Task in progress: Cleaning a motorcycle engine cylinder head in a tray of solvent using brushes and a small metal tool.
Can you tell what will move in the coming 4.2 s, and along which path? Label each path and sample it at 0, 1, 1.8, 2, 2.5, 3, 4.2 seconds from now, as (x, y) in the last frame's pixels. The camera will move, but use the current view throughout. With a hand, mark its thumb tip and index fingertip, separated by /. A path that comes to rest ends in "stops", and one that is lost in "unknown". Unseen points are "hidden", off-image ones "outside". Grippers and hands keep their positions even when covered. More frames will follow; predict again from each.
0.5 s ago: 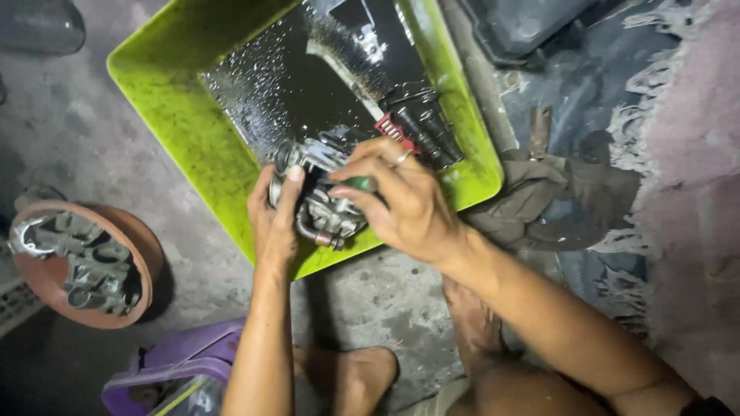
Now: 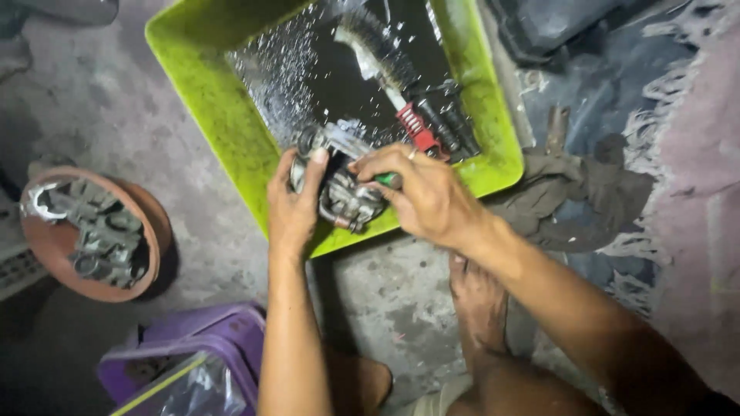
small green-handled metal tool: (380, 180) (400, 225) (405, 216) (406, 228) (399, 216) (403, 210) (390, 203)
left hand: (328, 152)/(316, 151) (321, 157)/(305, 148) (320, 154)/(305, 144) (321, 159)/(314, 151) (317, 160)/(311, 152) (317, 161)/(297, 153) (316, 163)/(299, 145)
right hand: (369, 181)/(362, 179) (397, 233)/(389, 218) (400, 232)/(401, 220) (401, 237)/(399, 223) (391, 228)/(390, 215) (395, 222)/(395, 213) (387, 213)/(390, 204)

